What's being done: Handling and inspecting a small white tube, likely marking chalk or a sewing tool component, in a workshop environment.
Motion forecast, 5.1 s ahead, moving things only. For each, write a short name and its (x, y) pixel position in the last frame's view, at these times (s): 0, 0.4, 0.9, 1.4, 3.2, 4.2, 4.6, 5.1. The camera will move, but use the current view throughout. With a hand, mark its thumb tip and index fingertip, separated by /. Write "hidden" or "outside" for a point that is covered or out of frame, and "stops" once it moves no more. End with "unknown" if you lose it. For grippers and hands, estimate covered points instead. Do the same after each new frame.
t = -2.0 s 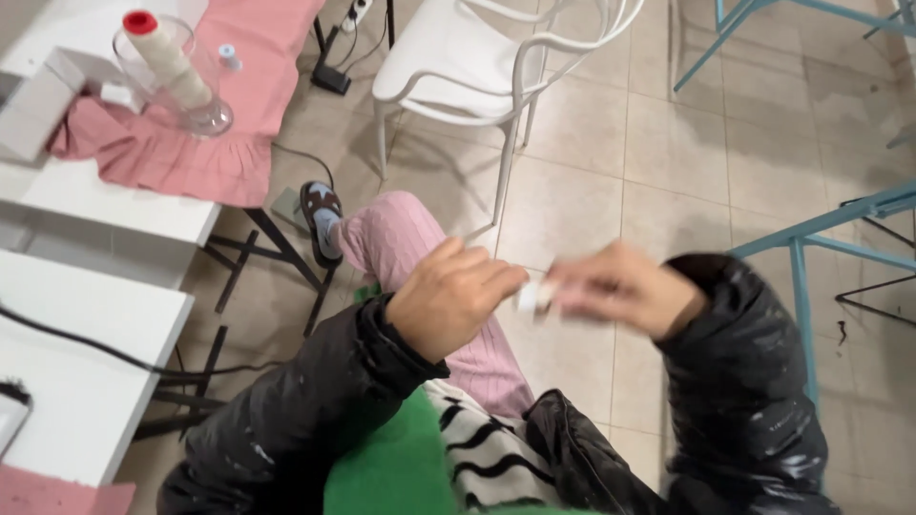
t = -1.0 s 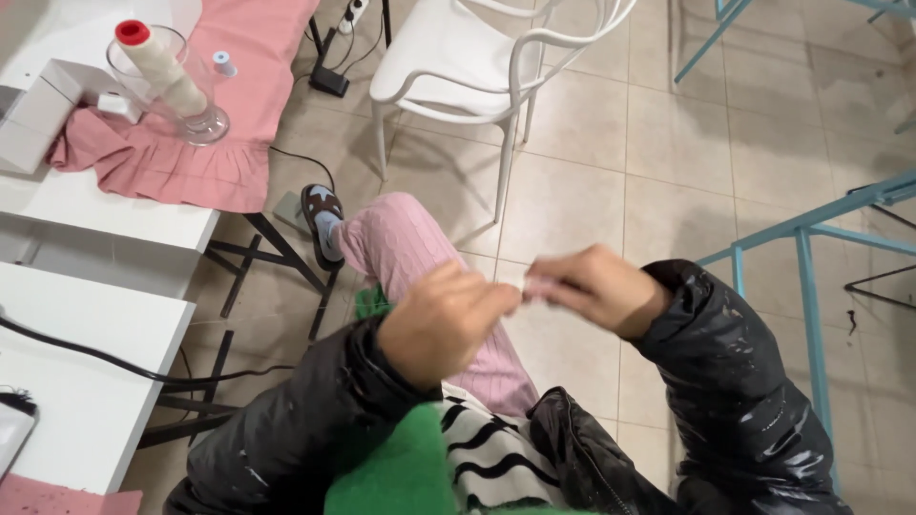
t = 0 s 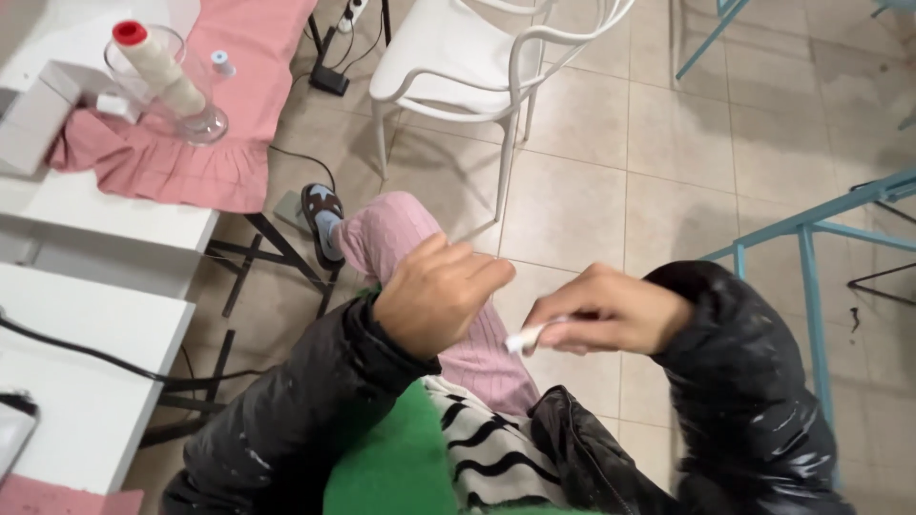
small white tube spool with cream thread: (531, 336) (521, 332) (519, 293) (518, 253) hidden (563, 298) (570, 284) (555, 311)
left hand: (498, 287)/(509, 282) (496, 306)/(505, 293) (489, 295)/(496, 285) (475, 289)/(480, 281) unknown
right hand: (546, 342)/(532, 351) (546, 311)/(530, 317) (534, 306)/(523, 316) (535, 278)/(524, 291) (859, 279)/(852, 283) (589, 292)/(578, 300) (584, 291)/(573, 304) (579, 289)/(574, 304)

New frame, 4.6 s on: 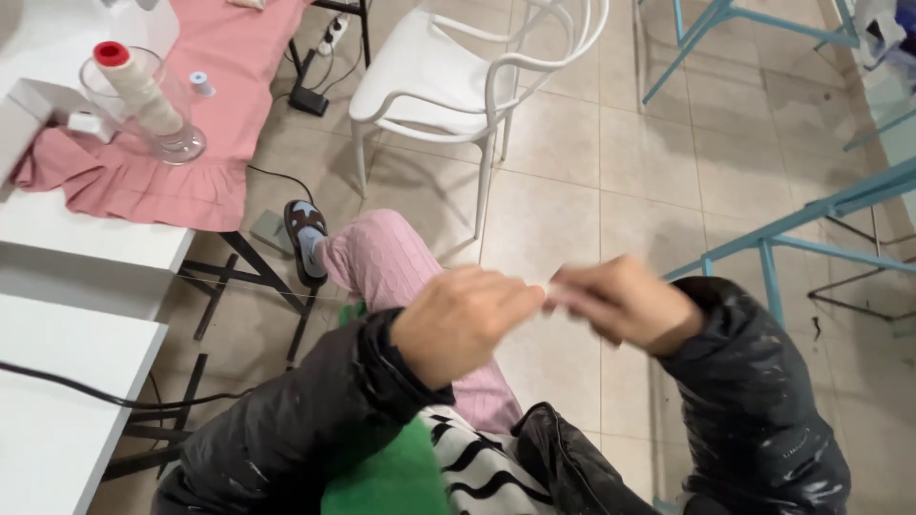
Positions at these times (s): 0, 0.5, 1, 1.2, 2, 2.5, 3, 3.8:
small white tube spool with cream thread: (547, 296) (532, 323) (540, 282) (530, 296) (511, 311) (503, 339) (502, 327) (485, 329)
left hand: (518, 313)/(527, 301) (510, 295)/(519, 294) (500, 299)/(513, 293) (500, 295)/(510, 288) (496, 300)/(513, 291) (479, 303)/(496, 291) (479, 323)/(480, 305) (455, 334)/(467, 320)
right hand: (561, 302)/(549, 316) (555, 300)/(551, 316) (554, 298)/(542, 313) (549, 298)/(538, 313) (541, 296)/(531, 313) (524, 311)/(519, 319) (525, 328)/(521, 337) (507, 326)/(495, 330)

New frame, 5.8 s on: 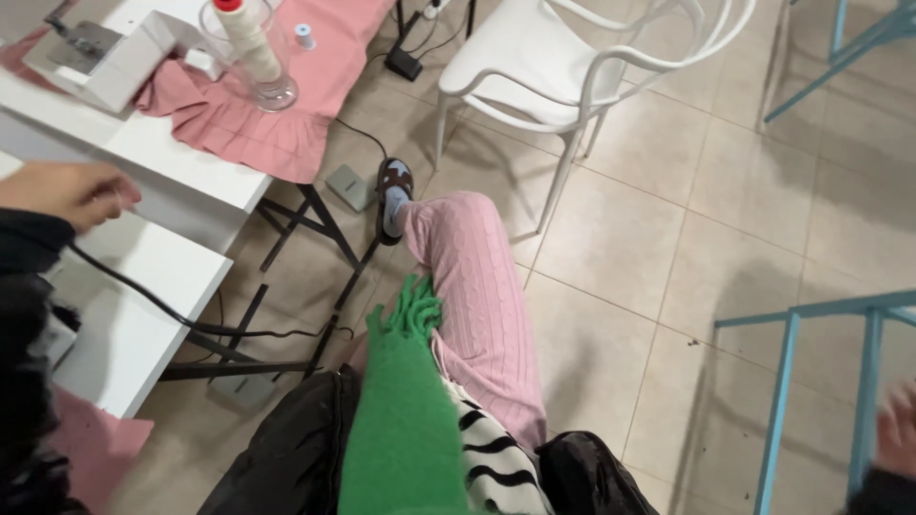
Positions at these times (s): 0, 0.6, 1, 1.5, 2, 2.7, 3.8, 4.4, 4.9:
small white tube spool with cream thread: hidden (625, 333) (602, 364) (597, 329) (606, 314) (578, 328) (543, 348) (571, 308) (542, 380)
left hand: (127, 198)/(127, 189) (591, 376)/(607, 336) (588, 353)/(596, 345) (565, 351)/(582, 341) (554, 358)/(572, 349) (523, 334)/(531, 331) (548, 328)/(552, 325) (536, 326)/(546, 326) (541, 336)/(547, 335)

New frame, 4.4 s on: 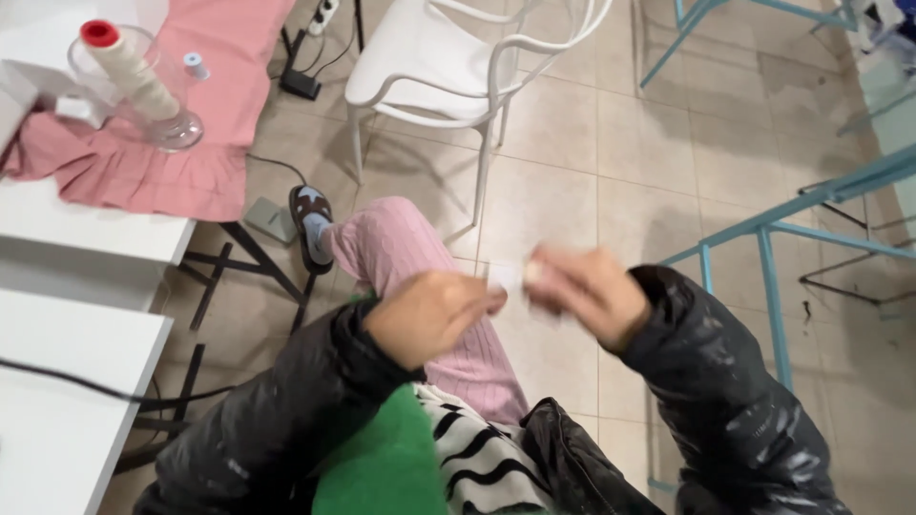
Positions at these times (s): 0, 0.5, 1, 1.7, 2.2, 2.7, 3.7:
small white tube spool with cream thread: (515, 275) (499, 347) (515, 277) (527, 280) (510, 276) (461, 336) (492, 251)
left hand: (485, 295)/(494, 294) (490, 301)/(495, 300) (499, 307)/(503, 305) (498, 306)/(506, 302) (490, 315)/(499, 310) (466, 307)/(478, 296) (451, 303)/(463, 293)
right hand: (529, 284)/(524, 291) (527, 304)/(530, 317) (527, 312)/(524, 303) (531, 317)/(530, 312) (530, 312)/(515, 305) (502, 306)/(492, 291) (495, 293)/(485, 286)

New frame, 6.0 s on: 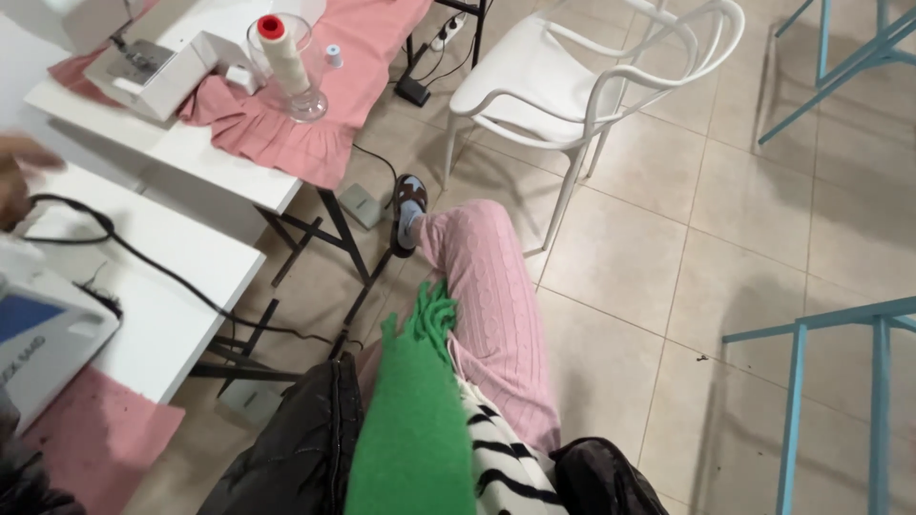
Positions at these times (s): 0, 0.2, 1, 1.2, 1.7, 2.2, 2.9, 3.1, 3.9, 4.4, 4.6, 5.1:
small white tube spool with cream thread: hidden (685, 278) (621, 290) (638, 287) (585, 351) (583, 325) (614, 283) (620, 281) (556, 347) (585, 285) (574, 304) (594, 284)
right hand: (872, 372)/(848, 375) (712, 303)/(699, 314) (636, 303)/(624, 308) (652, 301)/(638, 305) (613, 345)/(603, 338) (605, 339)/(602, 354) (613, 325)/(602, 325) (619, 320)/(609, 324) (590, 345)/(579, 337) (600, 326)/(591, 315) (589, 330)/(593, 322) (594, 323)/(597, 309)

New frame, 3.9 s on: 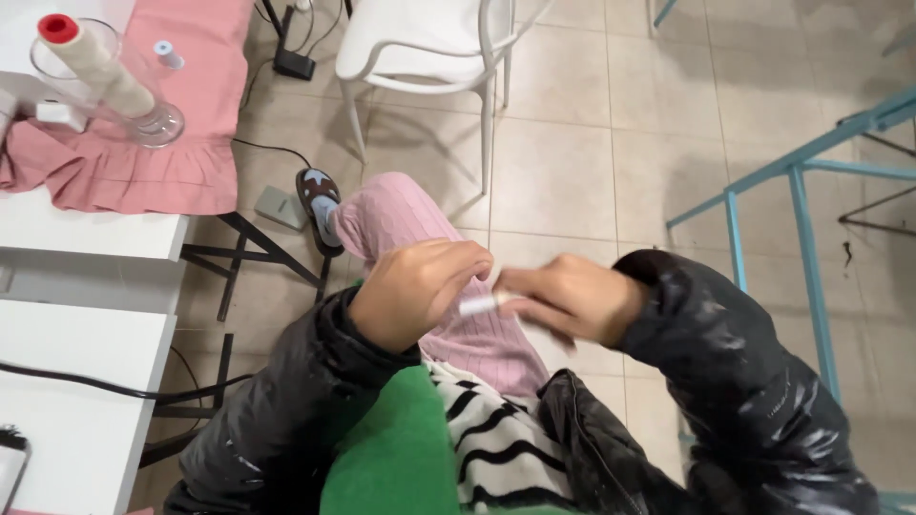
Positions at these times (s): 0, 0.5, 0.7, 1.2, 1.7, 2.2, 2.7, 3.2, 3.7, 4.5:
small white tube spool with cream thread: (484, 303) (497, 228) (491, 252) (504, 224) (479, 310) (495, 255) (505, 253) (492, 336) (445, 285) (394, 167)
left hand: (476, 281)/(485, 267) (474, 276)/(478, 270) (468, 274)/(475, 266) (471, 278)/(477, 268) (471, 294)/(480, 284) (474, 291)/(487, 281) (489, 300)/(496, 289) (469, 285)/(482, 275) (430, 246)/(441, 237) (371, 191)/(376, 183)
right hand: (516, 290)/(504, 285) (523, 265)/(513, 256) (512, 274)/(515, 264) (515, 265)/(515, 249) (505, 303)/(515, 300) (519, 290)/(507, 282) (527, 273)/(532, 280) (527, 289)/(528, 304) (473, 256)/(489, 263) (406, 162)/(423, 190)

